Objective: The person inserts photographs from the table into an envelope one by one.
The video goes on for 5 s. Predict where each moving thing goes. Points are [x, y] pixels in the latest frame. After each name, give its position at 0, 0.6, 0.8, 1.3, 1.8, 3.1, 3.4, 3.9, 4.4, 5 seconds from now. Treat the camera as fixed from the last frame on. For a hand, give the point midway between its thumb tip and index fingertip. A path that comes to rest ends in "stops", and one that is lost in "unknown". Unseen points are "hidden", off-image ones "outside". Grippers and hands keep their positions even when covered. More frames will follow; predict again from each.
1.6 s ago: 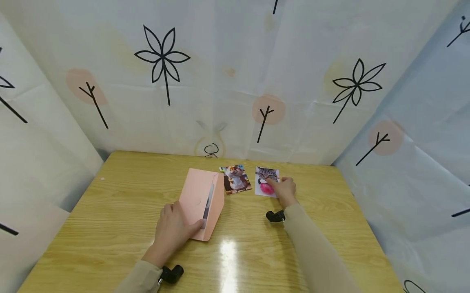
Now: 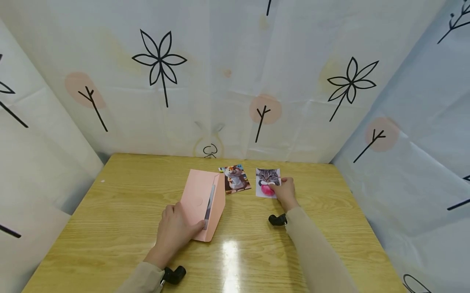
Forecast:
cat photo with pink ball: [268, 183] [267, 187] [268, 187] [269, 179] [260, 177] [235, 183] [228, 188] [228, 188] [222, 197] [219, 201]
right hand: [276, 183] [279, 186] [281, 186] [283, 178] [275, 176] [249, 182] [244, 185] [242, 190] [233, 197] [231, 201]

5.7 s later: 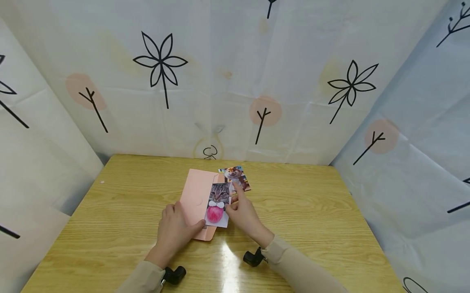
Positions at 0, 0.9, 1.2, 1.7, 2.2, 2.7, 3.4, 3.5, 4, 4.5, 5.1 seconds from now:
right hand: [228, 194] [218, 202] [214, 204] [211, 206] [210, 205] [225, 191] [239, 178] [240, 177] [243, 179] [243, 184] [249, 192]

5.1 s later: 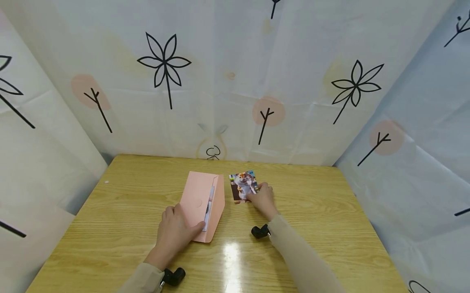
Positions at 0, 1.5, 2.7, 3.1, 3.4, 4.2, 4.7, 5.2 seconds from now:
hamster photo: [244, 186] [252, 179] [231, 187] [224, 198] [220, 205] [217, 205] stops
right hand: [252, 193] [263, 188] [238, 198] [231, 208] [227, 214] [222, 203] [219, 206] [215, 207]

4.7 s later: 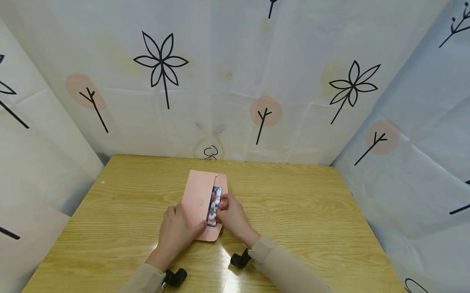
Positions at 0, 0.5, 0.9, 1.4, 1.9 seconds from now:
hamster photo: [214, 206] [213, 204] [211, 205] [210, 204] [203, 208]
right hand: [217, 206] [213, 207] [212, 206] [217, 202] [236, 193]

